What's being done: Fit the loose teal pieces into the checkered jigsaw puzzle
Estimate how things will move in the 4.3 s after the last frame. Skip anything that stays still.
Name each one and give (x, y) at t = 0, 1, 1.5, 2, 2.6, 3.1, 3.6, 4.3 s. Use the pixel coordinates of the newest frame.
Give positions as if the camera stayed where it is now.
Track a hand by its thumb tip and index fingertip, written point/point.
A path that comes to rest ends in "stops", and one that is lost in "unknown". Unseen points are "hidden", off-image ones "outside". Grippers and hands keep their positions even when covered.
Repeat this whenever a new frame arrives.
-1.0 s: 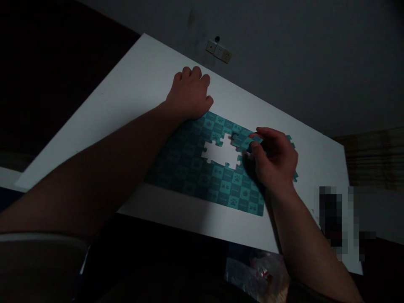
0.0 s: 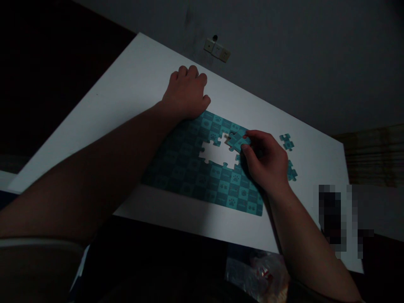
teal jigsaw piece: (237, 141) (236, 142) (233, 143) (232, 144) (230, 144) (230, 145) (228, 147) (227, 147)
left hand: (210, 98)/(212, 86) (216, 107)/(223, 82) (209, 98)/(212, 85) (211, 99)/(213, 84) (216, 106)/(223, 84) (217, 104)/(223, 87) (214, 100)/(215, 85) (214, 100)/(215, 86)
right hand: (242, 146)/(243, 134) (241, 146)/(244, 136) (239, 148)/(240, 139) (238, 149)/(238, 140) (239, 150)/(238, 141) (238, 151)/(237, 142) (236, 153)/(235, 143) (235, 153)/(234, 144)

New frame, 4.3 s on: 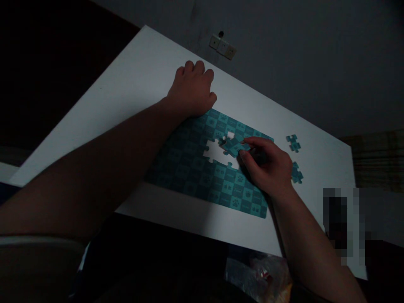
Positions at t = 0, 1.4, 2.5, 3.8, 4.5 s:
teal jigsaw piece: (232, 146) (232, 147) (232, 147) (232, 147) (243, 148)
right hand: (240, 153)/(239, 143) (240, 153)/(239, 145) (240, 154)/(238, 145) (239, 154)/(237, 145) (253, 148)/(246, 142)

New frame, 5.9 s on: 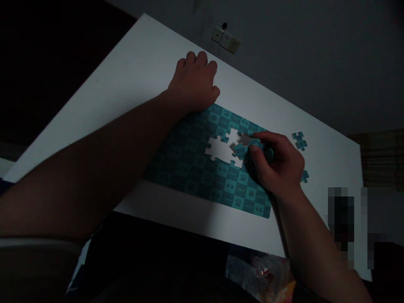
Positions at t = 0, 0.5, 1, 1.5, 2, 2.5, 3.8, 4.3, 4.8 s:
teal jigsaw piece: (244, 150) (243, 151) (243, 151) (243, 151) (240, 152) (239, 153) hidden (245, 155) (268, 138)
left hand: (220, 93)/(223, 77) (215, 92)/(219, 75) (220, 95)/(226, 76) (220, 95)/(227, 75) (211, 88)/(211, 73) (211, 88)/(211, 72) (211, 90)/(215, 75) (214, 91)/(219, 75) (216, 93)/(223, 77)

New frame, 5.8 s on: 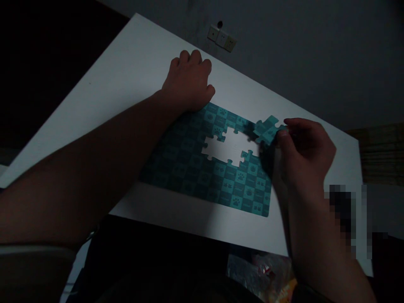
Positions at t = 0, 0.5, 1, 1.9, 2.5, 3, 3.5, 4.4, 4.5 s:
teal jigsaw piece: (268, 130) (271, 130) (245, 135) (237, 136) (273, 137) (262, 145) (263, 144) (263, 142) (259, 142)
right hand: (273, 133)/(280, 125) (268, 138)/(279, 117) (246, 140)/(255, 129) (239, 142)/(245, 130) (280, 140)/(277, 130) (270, 142)/(271, 136) unknown

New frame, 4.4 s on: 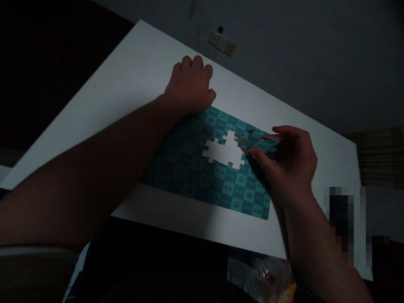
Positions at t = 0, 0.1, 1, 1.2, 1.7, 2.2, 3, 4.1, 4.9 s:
teal jigsaw piece: (263, 146) (259, 146) (219, 148) (215, 148) (214, 148) (279, 141) (249, 151) (234, 157) (268, 183)
left hand: (218, 95)/(222, 80) (218, 95)/(222, 80) (221, 101)/(231, 78) (217, 99)/(228, 78) (217, 95)/(224, 78) (213, 91)/(212, 76) stops
right hand: (250, 150)/(265, 131) (249, 149)/(261, 138) (221, 158)/(219, 146) (219, 157)/(216, 144) (215, 159)/(213, 147) (271, 144)/(287, 125) (243, 154)/(250, 137) (236, 160)/(233, 147) (269, 168)/(264, 170)

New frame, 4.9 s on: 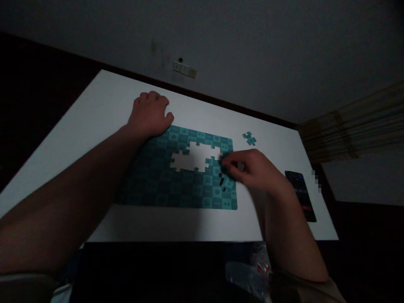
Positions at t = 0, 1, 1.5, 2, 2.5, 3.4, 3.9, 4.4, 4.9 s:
teal jigsaw piece: (249, 138) (242, 140) (242, 140) (205, 154) (203, 157) (219, 140) (197, 151) (220, 145) (214, 149)
left hand: (178, 119)/(171, 100) (183, 124)/(173, 102) (179, 118)/(176, 100) (180, 119)/(173, 102) (170, 113)/(167, 102) (171, 113)/(169, 101) stops
right hand: (230, 166)/(226, 169) (241, 143)/(240, 140) (237, 143)/(241, 140) (206, 155)/(209, 145) (202, 157)/(208, 149) (219, 138)/(225, 132) (198, 149)/(202, 146) (221, 141)/(225, 138) (215, 145)/(215, 142)

